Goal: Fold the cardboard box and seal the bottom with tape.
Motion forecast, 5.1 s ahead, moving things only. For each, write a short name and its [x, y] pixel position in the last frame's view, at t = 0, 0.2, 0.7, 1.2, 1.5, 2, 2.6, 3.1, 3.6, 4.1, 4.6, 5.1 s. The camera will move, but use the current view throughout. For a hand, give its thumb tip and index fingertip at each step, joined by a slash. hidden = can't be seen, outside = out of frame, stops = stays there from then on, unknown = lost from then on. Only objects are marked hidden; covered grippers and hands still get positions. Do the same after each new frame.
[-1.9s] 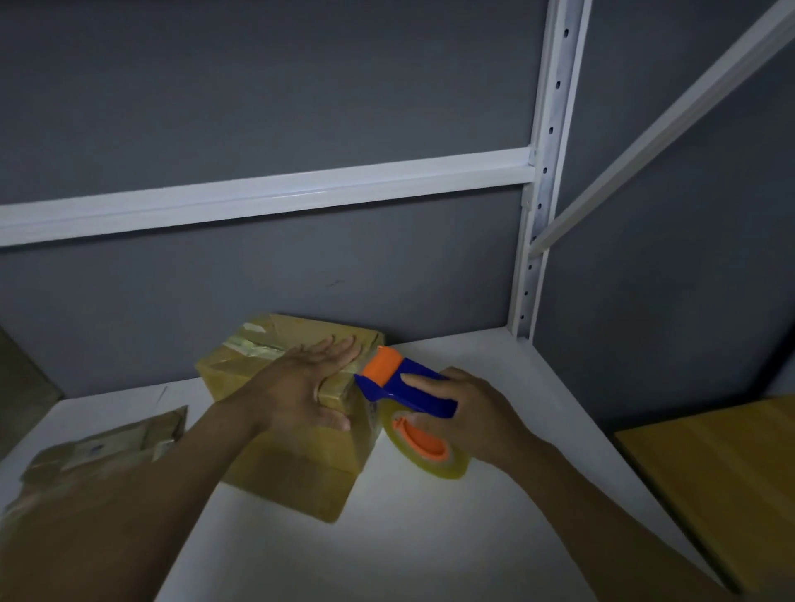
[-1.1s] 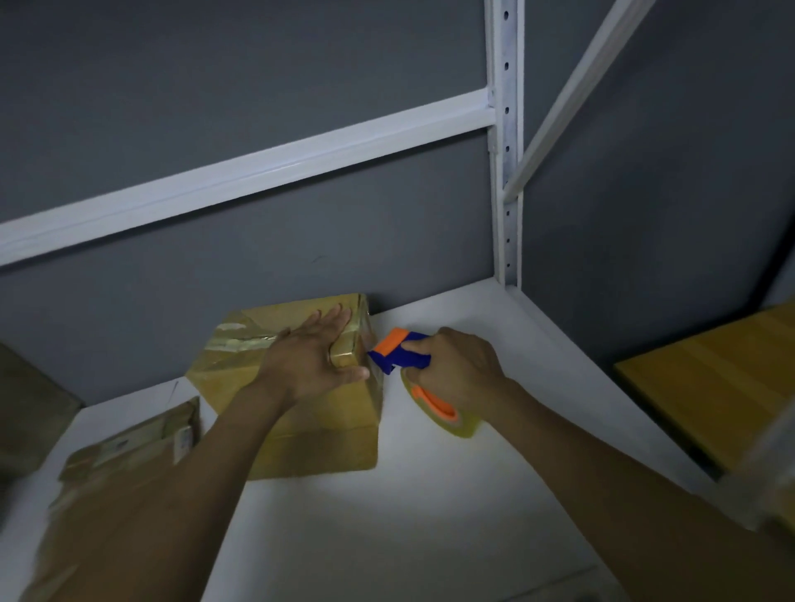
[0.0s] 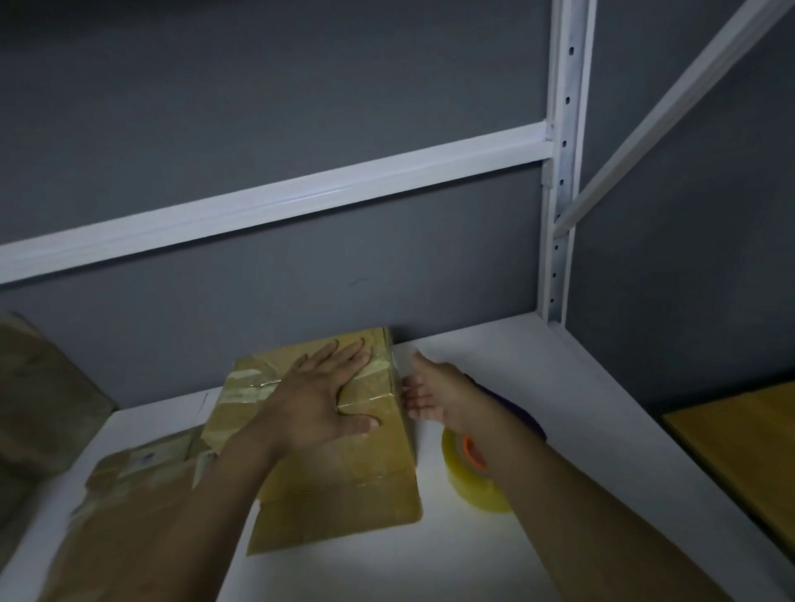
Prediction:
taped cardboard box with white labels: [320, 428] [322, 426] [314, 429] [309, 433] [317, 428] [344, 420] [329, 412] [329, 412] [329, 412] [329, 412] [327, 409] [339, 403]
blue and orange tape dispenser: [488, 453] [488, 453] [488, 453] [488, 453] [488, 453] [491, 447] [439, 364] [399, 389] [400, 391] [412, 398] [409, 395] [464, 435]
left hand: [380, 424]/[372, 346] [378, 426]/[368, 343] [375, 422]/[364, 343] [284, 436]/[271, 362] [312, 444]/[291, 376] [381, 411]/[347, 381] [414, 388]/[398, 343] [321, 343]/[320, 354] [256, 406]/[259, 413] [264, 397]/[275, 406] [362, 439]/[330, 359] [365, 436]/[337, 362]
right hand: [407, 353]/[397, 385] [397, 350]/[398, 363] [384, 347]/[384, 340] [338, 386]/[344, 348] [372, 360]/[370, 332] [519, 424]/[521, 425] [454, 351]/[475, 270] [413, 382]/[390, 313] [383, 381]/[350, 330] [401, 394]/[375, 343] [398, 389]/[370, 339] [450, 430]/[425, 379]

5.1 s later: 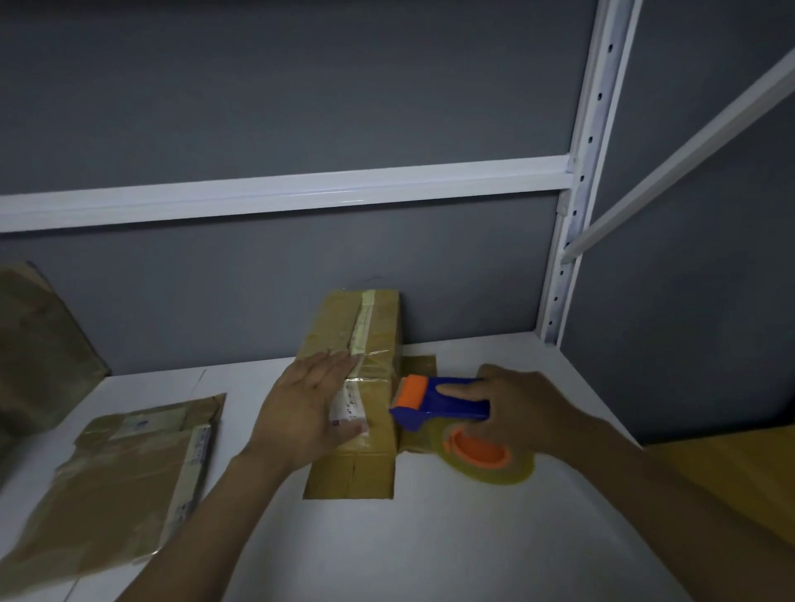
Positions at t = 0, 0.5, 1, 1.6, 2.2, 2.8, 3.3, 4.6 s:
taped cardboard box with white labels: [354, 385] [353, 383] [349, 381] [341, 377] [335, 376] [334, 376] [330, 386] [323, 378]
blue and orange tape dispenser: [470, 428] [481, 463] [501, 464] stops
left hand: [373, 421]/[353, 347] [375, 420]/[350, 348] [362, 404]/[354, 340] [291, 379]/[318, 346] [320, 410]/[311, 365] [305, 378]/[310, 363] [306, 397]/[316, 376] [294, 412]/[288, 355]
right hand: [456, 423]/[436, 373] [463, 442]/[451, 402] [391, 340]/[384, 350] [397, 384]/[370, 349] [354, 391]/[362, 360] [367, 371]/[355, 349] [380, 374]/[362, 356] [381, 349]/[380, 328]

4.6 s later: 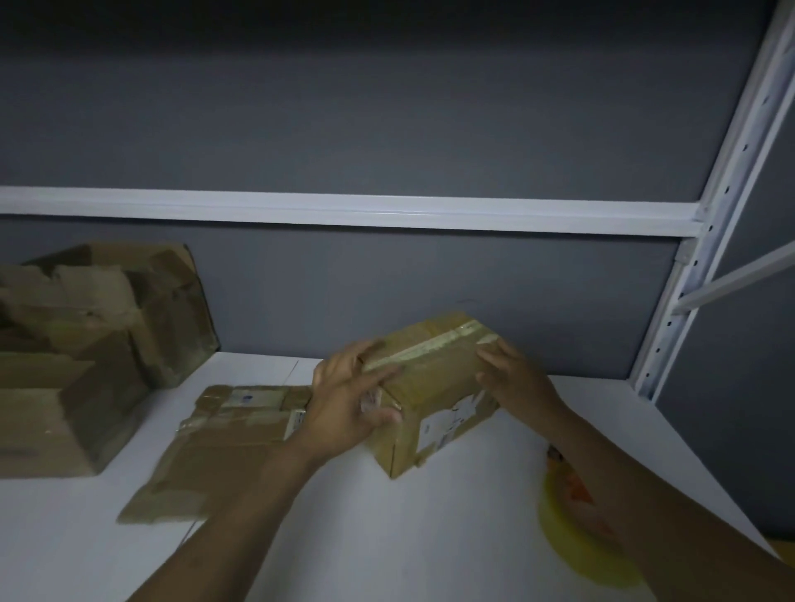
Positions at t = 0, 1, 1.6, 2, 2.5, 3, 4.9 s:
taped cardboard box with white labels: [429, 387] [460, 402] [478, 400] [478, 400] [478, 400] [478, 400] [455, 400]
blue and orange tape dispenser: [591, 515] [591, 471] [592, 379] [585, 392] [585, 401] [605, 412] [588, 443]
left hand: [407, 413]/[401, 359] [530, 426]/[499, 379] [533, 356]/[534, 344] [505, 333]/[515, 334] [532, 355]/[541, 358] [460, 360]/[468, 367] [454, 444]/[443, 369]
right hand: [480, 370]/[478, 349] [597, 458]/[616, 452] [581, 381]/[589, 309] [565, 401]/[572, 321] [568, 414]/[583, 336] [581, 420]/[575, 336] [539, 433]/[515, 377]

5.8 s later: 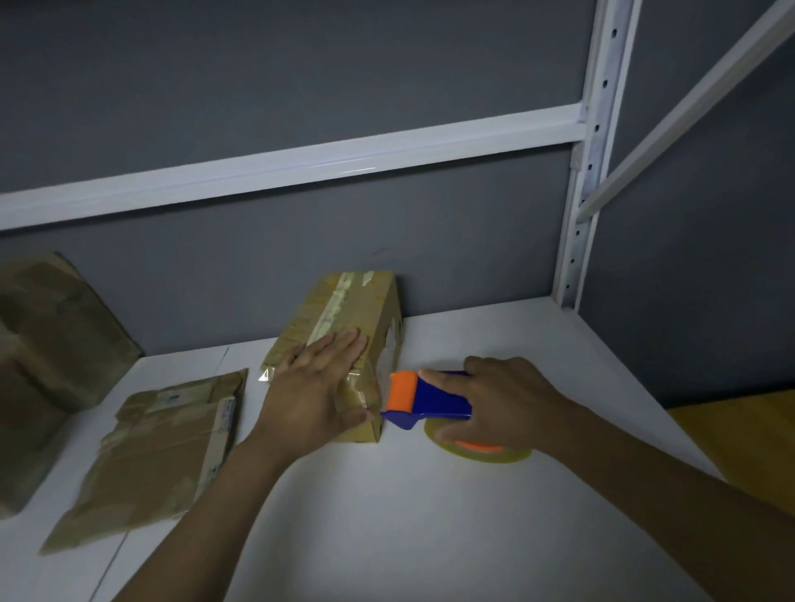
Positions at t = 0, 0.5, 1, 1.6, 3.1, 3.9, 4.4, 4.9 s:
taped cardboard box with white labels: [342, 354] [336, 349] [335, 354] [330, 359] [310, 363] [295, 385] [297, 383] [290, 381]
blue and orange tape dispenser: [462, 416] [459, 410] [482, 422] stops
left hand: [374, 413]/[360, 333] [375, 412]/[364, 326] [348, 424]/[347, 330] [341, 416]/[351, 334] [305, 379]/[300, 356] [289, 328]/[294, 309] [285, 318]/[273, 325] [251, 334]/[230, 333]
right hand: [432, 423]/[419, 356] [427, 380]/[426, 357] [439, 351]/[443, 333] [379, 388]/[362, 339] [329, 375]/[342, 342] [374, 364]/[358, 347] [312, 389]/[362, 316] [322, 324]/[351, 333]

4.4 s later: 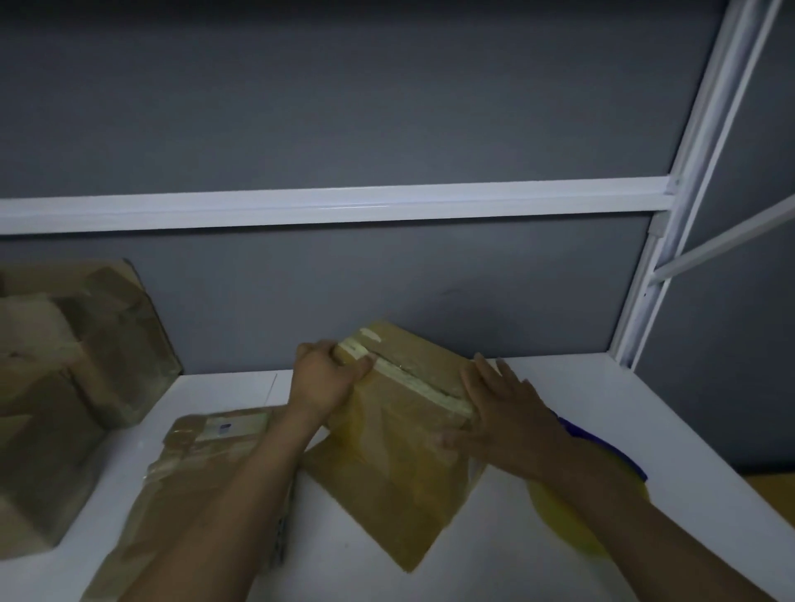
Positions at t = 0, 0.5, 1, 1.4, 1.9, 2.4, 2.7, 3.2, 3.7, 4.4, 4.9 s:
taped cardboard box with white labels: [404, 428] [416, 423] [414, 406] [413, 404] [408, 365] [405, 406] [390, 413] [392, 409] [386, 402] [383, 381] [245, 432]
left hand: [376, 355]/[349, 358] [354, 370]/[325, 366] [387, 360]/[337, 334] [368, 375]/[339, 376] [356, 375]/[330, 369] [344, 397]/[278, 343] [349, 432]/[334, 354] [347, 405]/[325, 397] [367, 394]/[338, 370] [317, 414]/[298, 394] [68, 567]/[19, 532]
right hand: [435, 439]/[460, 361] [436, 368]/[449, 378] [434, 357]/[463, 330] [470, 370]/[471, 388] [473, 394]/[485, 378] [500, 361]/[479, 372] [489, 352]/[467, 400] [403, 375]/[423, 354] [478, 329]/[474, 328] [437, 415]/[453, 373] [287, 494]/[293, 442]

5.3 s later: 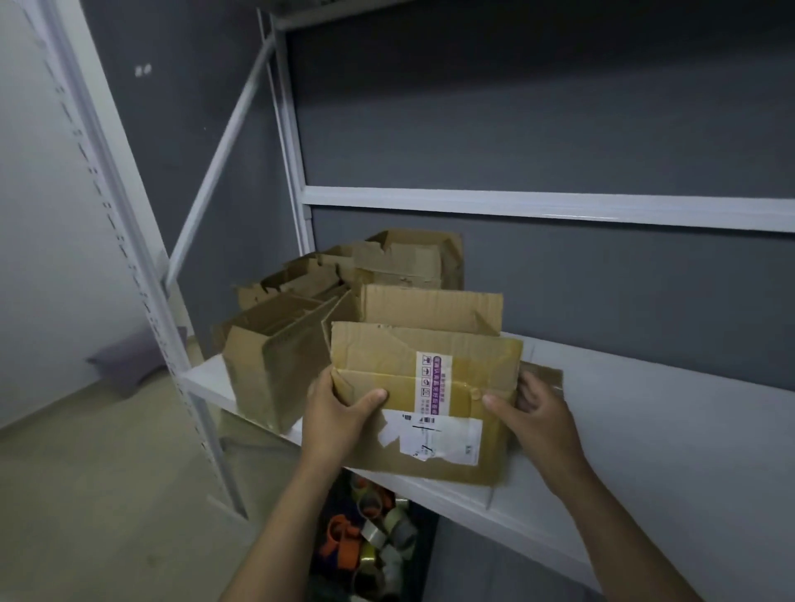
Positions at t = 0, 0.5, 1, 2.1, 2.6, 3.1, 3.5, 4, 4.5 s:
taped cardboard box with white labels: [422, 385] [377, 386] [363, 376] [363, 390] [363, 390] hidden hidden hidden hidden
small worn brown cardboard box: [543, 381] [543, 381] [543, 381] [559, 404] [690, 384] [779, 394] outside [746, 386] [739, 380]
left hand: [383, 389]/[349, 367] [313, 392]/[278, 348] [320, 409]/[297, 375] [537, 412]/[509, 394] [649, 359]/[647, 349] [744, 343]/[762, 362] [762, 363]/[770, 371] [687, 330]/[695, 325] [691, 314]/[705, 316]
right hand: [483, 401]/[498, 365] [387, 412]/[419, 372] [418, 422]/[435, 392] [575, 446]/[589, 421] [735, 435]/[739, 410] outside/[773, 359] [769, 348]/[778, 350] outside outside

